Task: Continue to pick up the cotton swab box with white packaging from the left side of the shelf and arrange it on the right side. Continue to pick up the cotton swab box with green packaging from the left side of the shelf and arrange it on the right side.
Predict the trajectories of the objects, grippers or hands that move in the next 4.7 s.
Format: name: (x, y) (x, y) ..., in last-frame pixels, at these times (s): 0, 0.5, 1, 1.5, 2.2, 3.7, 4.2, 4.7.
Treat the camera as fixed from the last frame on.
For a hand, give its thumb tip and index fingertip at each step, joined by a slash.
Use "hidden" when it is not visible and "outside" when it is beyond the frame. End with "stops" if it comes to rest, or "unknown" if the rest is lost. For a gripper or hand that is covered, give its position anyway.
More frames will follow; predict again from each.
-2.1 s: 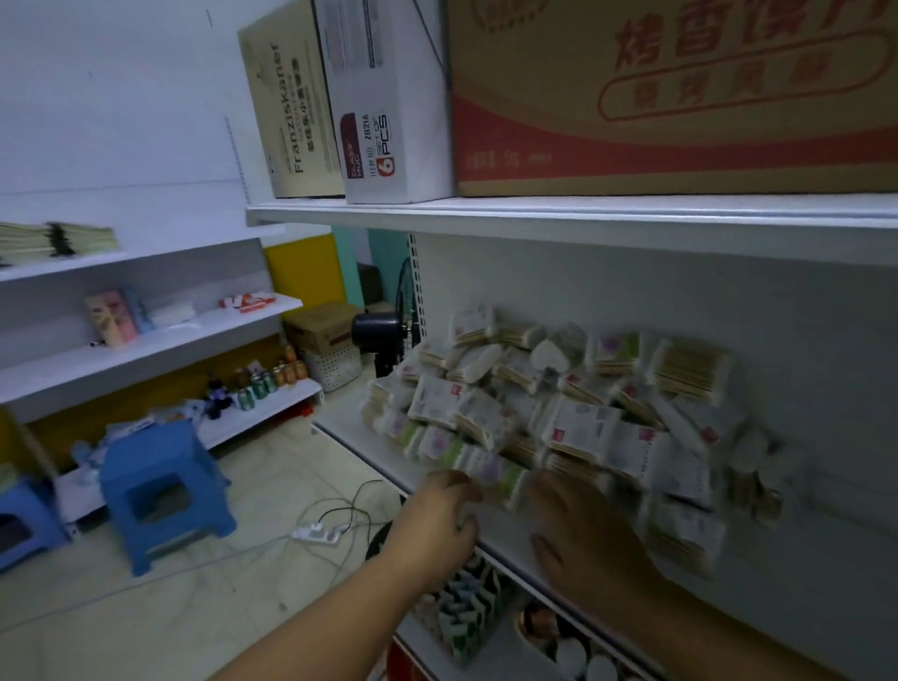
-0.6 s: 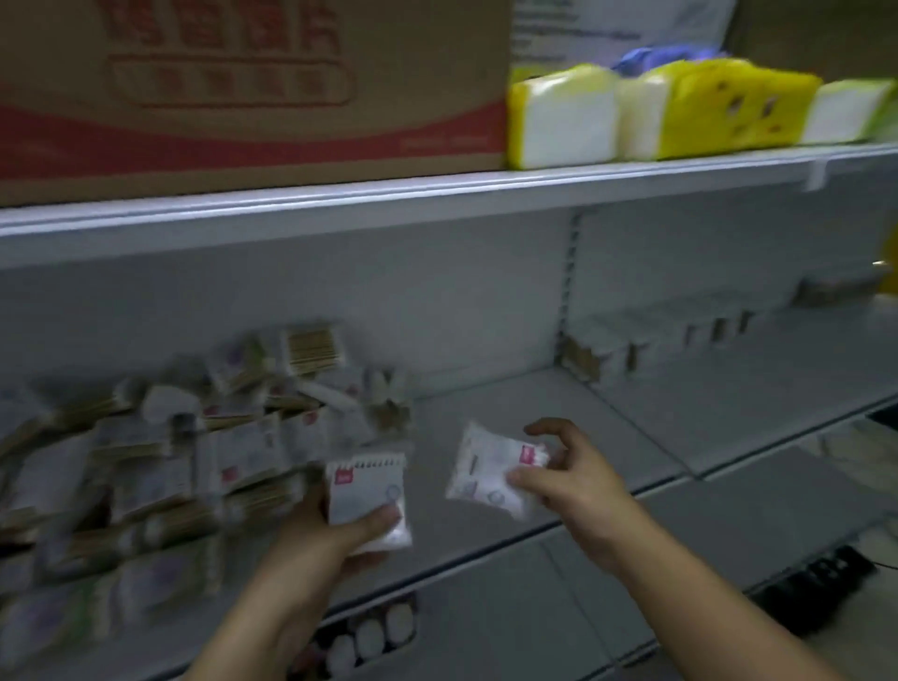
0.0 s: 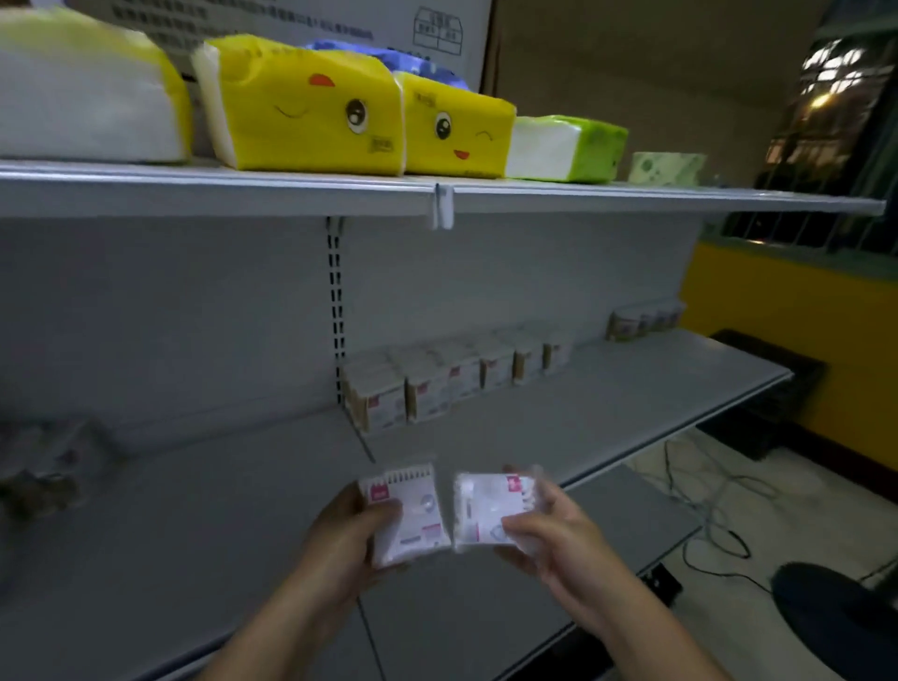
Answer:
white cotton swab pack: (406, 515) (487, 391) (466, 389) (469, 387) hidden hidden hidden (471, 388)
white cotton swab pack: (495, 508) (547, 409) (503, 378) (498, 374) hidden hidden hidden (503, 373)
green-label cotton swab box: hidden hidden hidden hidden hidden outside outside (549, 616)
green-label cotton swab box: hidden hidden hidden hidden hidden outside outside (618, 582)
left hand: (394, 512)/(404, 490) (485, 384)/(471, 366) (465, 409)/(453, 375) (471, 386)/(466, 336) outside/(33, 607) outside unknown
right hand: (498, 527)/(497, 482) (554, 402)/(557, 384) (508, 384)/(505, 359) (506, 374)/(499, 366) (257, 596)/(196, 566) outside outside (592, 646)/(602, 551)

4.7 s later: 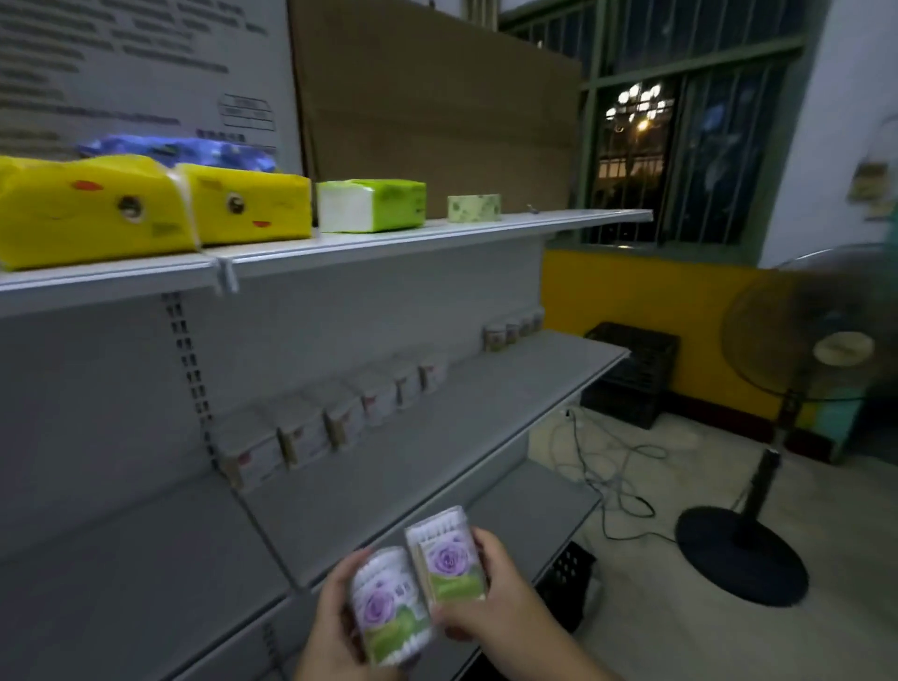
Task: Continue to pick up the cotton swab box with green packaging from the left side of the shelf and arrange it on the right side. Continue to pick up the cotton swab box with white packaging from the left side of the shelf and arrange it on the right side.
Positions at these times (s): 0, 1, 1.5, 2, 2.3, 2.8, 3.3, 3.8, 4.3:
green-label cotton swab box: (390, 605) (493, 362) (476, 355) (462, 349) stops
green-label cotton swab box: (448, 559) (515, 358) (496, 348) (480, 340) stops
left hand: (409, 670)/(384, 566) (515, 364)/(487, 352) unknown
right hand: (435, 621)/(444, 538) (505, 362)/(510, 358) unknown

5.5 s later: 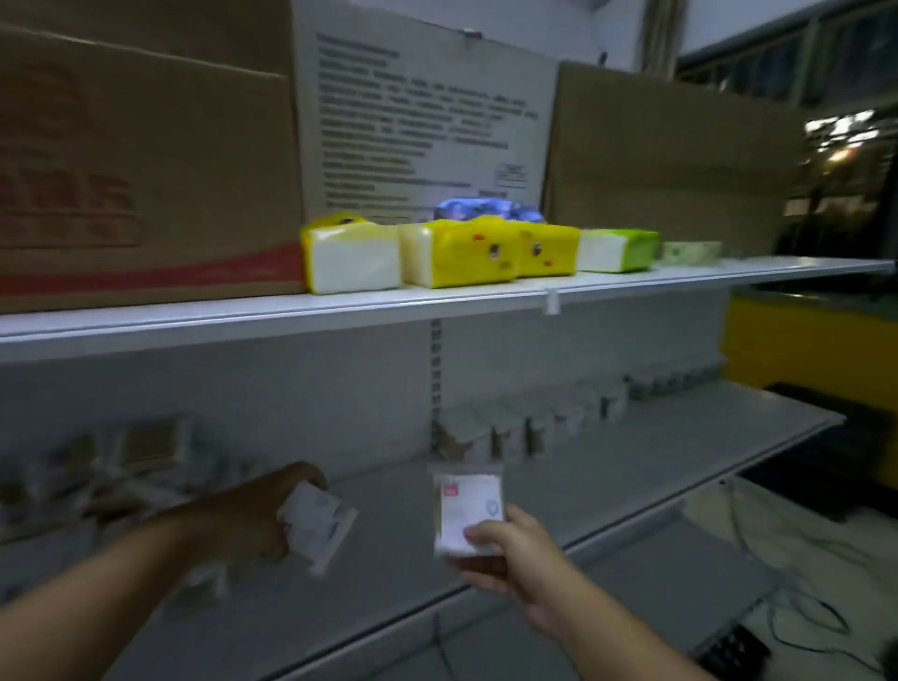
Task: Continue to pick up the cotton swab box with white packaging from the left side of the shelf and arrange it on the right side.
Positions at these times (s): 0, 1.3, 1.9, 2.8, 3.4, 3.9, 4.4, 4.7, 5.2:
white cotton swab pack: (317, 525) (605, 412) (603, 413) hidden hidden hidden hidden hidden hidden
white cotton swab pack: (469, 514) (643, 406) (627, 403) hidden hidden hidden hidden hidden hidden
left hand: (299, 539)/(330, 487) (602, 404)/(600, 386) (594, 409)/(596, 375) (391, 519)/(336, 490) outside outside outside outside outside
right hand: (463, 538)/(458, 519) (643, 412)/(638, 391) (628, 425)/(614, 393) (476, 529)/(429, 505) (210, 573)/(164, 545) outside outside outside outside

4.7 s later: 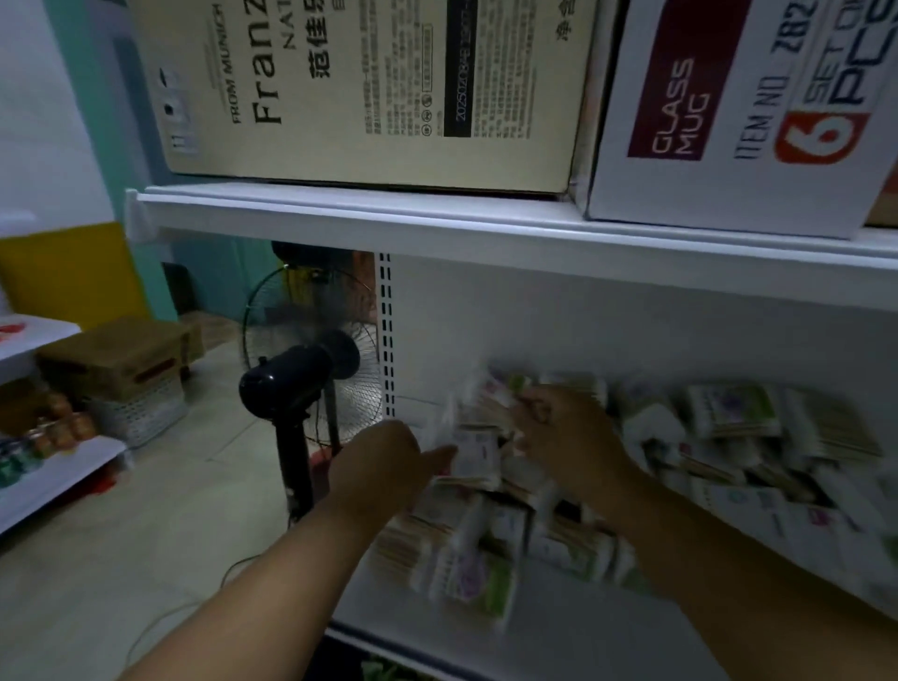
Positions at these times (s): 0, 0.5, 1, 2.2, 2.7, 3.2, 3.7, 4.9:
white cotton swab pack: (463, 458) (474, 417) outside outside outside outside outside outside
white cotton swab pack: (491, 403) (604, 415) outside outside outside outside outside hidden
left hand: (451, 442)/(409, 477) (458, 402)/(439, 396) outside outside outside outside outside outside
right hand: (509, 396)/(510, 398) (613, 447)/(601, 399) outside outside outside outside outside outside

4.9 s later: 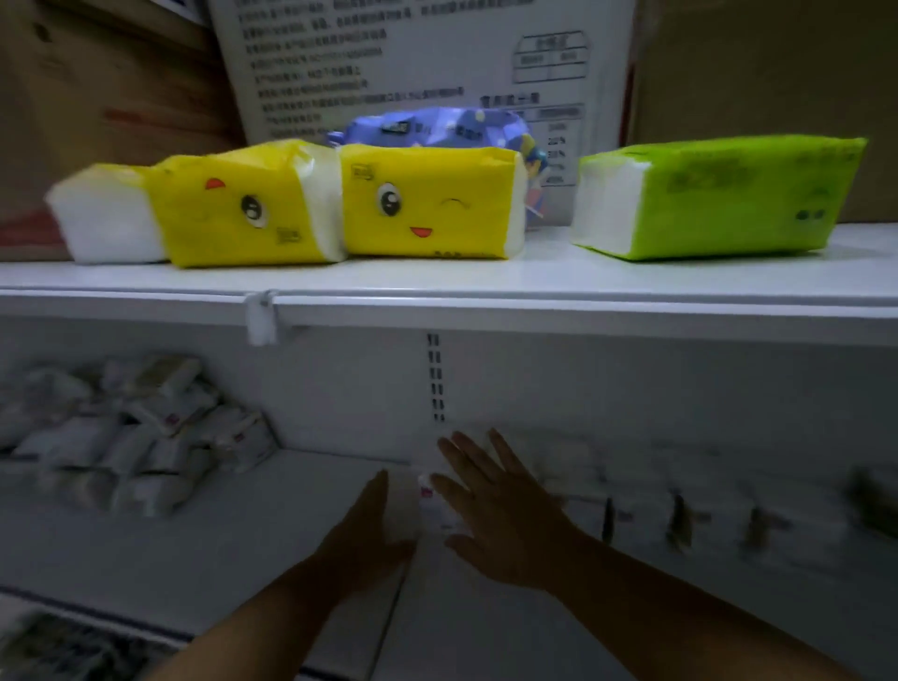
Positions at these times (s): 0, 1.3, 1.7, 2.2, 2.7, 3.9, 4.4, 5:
white cotton swab pack: hidden hidden outside outside outside outside outside (561, 582)
left hand: (415, 533)/(376, 462) outside outside outside outside outside outside/(246, 657) (553, 592)/(532, 545)
right hand: (447, 556)/(442, 489) outside outside outside outside outside outside outside/(732, 678)

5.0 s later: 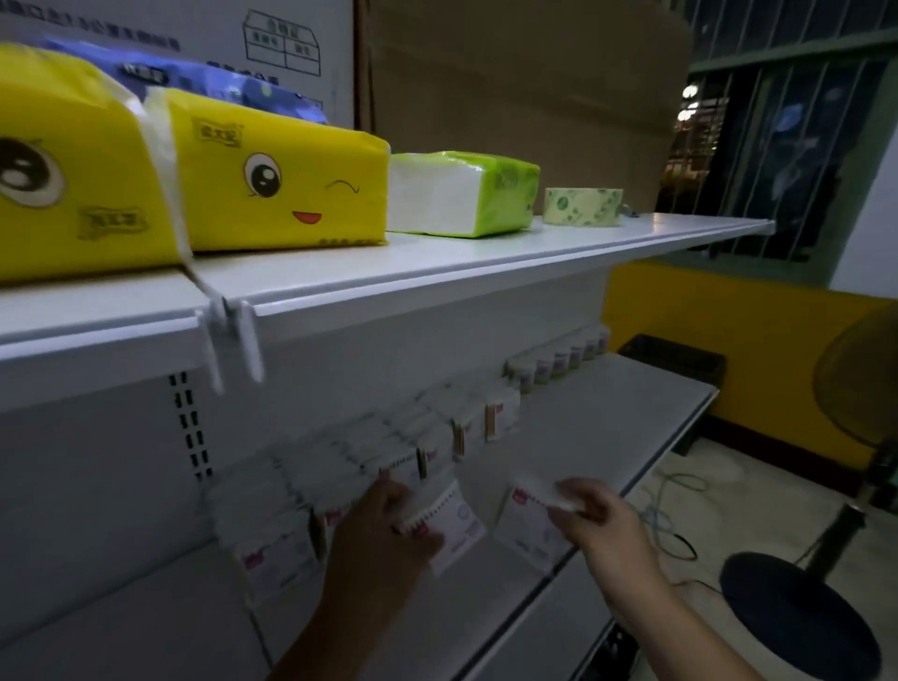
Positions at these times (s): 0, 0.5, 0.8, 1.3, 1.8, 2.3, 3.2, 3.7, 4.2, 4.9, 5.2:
white cotton swab pack: (442, 522) (411, 489) (405, 488) (416, 482) hidden hidden hidden hidden (406, 487) stops
white cotton swab pack: (533, 522) (455, 472) (437, 469) (450, 461) hidden hidden hidden hidden (449, 456) stops
white cotton swab pack: hidden hidden hidden hidden hidden hidden hidden hidden outside (524, 620) (544, 488)
white cotton swab pack: outside outside outside outside outside outside hidden outside outside (633, 628) (646, 485)
left hand: (439, 535)/(414, 510) (409, 487)/(384, 439) (411, 477)/(396, 421) (428, 493)/(400, 418) outside unknown
right hand: (546, 507)/(550, 491) (470, 450)/(461, 440) (461, 476)/(443, 448) (468, 464)/(456, 440) outside unknown

